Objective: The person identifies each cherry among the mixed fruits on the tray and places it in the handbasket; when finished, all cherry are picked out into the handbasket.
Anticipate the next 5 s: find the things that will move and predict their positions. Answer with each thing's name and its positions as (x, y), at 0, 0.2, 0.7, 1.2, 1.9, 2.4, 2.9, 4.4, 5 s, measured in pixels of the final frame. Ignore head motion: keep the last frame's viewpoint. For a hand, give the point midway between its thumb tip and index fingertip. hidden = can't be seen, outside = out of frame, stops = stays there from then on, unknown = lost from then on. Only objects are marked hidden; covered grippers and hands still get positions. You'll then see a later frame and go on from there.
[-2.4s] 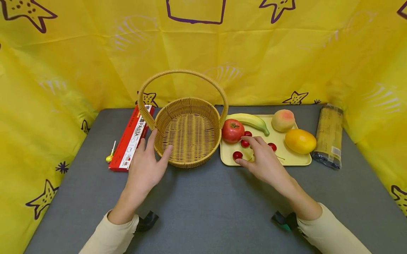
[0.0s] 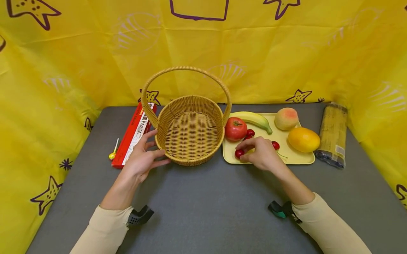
red cherry: (239, 153) (239, 153) (238, 150) (231, 146) (213, 137) (197, 130) (186, 126) (168, 127) (169, 130)
right hand: (237, 154) (236, 154) (236, 151) (229, 147) (210, 138) (195, 132) (184, 127) (166, 127) (167, 131)

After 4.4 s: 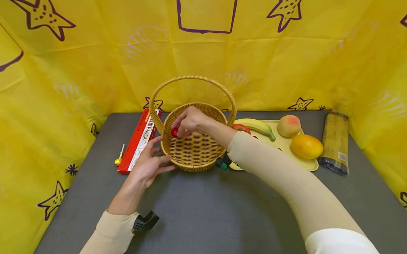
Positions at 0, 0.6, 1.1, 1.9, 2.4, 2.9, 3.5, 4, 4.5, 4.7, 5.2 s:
red cherry: (175, 133) (176, 136) (176, 141) (175, 144) (175, 145) (179, 147) stops
right hand: (172, 133) (173, 137) (173, 142) (172, 145) (171, 146) (172, 144) (172, 138) (176, 137) (183, 139) (188, 140) (204, 147)

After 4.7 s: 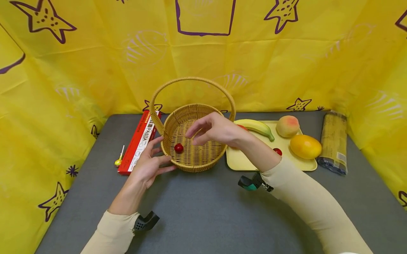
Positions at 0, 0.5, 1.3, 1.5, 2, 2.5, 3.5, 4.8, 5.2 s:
right hand: (187, 140) (204, 147) (239, 139) (245, 137) (255, 134) (256, 133) (253, 139) stops

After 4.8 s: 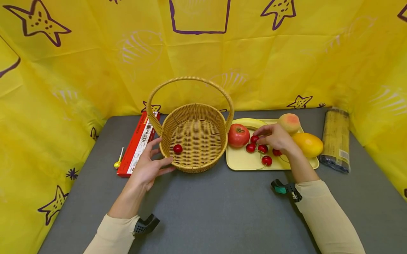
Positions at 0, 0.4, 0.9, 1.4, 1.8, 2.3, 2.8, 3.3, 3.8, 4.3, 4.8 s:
red cherry: (254, 139) (256, 138) (257, 136) (258, 133) (259, 131) (259, 129) (260, 127) (259, 124) (257, 123) (248, 126) (230, 125)
right hand: (254, 139) (255, 138) (256, 136) (258, 133) (258, 132) (259, 128) (260, 126) (259, 124) (257, 123) (248, 125) (230, 125)

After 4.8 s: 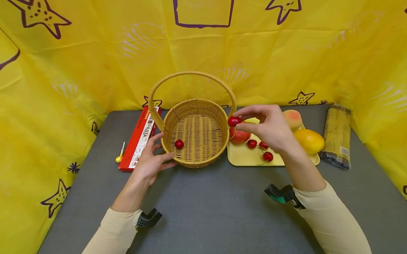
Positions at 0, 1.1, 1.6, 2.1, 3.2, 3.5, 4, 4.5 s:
red cherry: (233, 121) (196, 122) (186, 118) (182, 116) (178, 121) (178, 124) (176, 131) (176, 134)
right hand: (233, 121) (194, 123) (184, 118) (180, 115) (176, 120) (176, 123) (174, 129) (173, 133)

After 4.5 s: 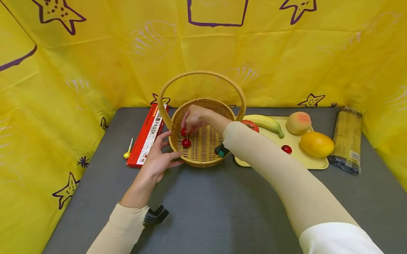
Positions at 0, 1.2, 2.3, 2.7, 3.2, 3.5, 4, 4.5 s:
right hand: (182, 131) (181, 130) (180, 130) (186, 132) (205, 136) (221, 132) (250, 125) (259, 127)

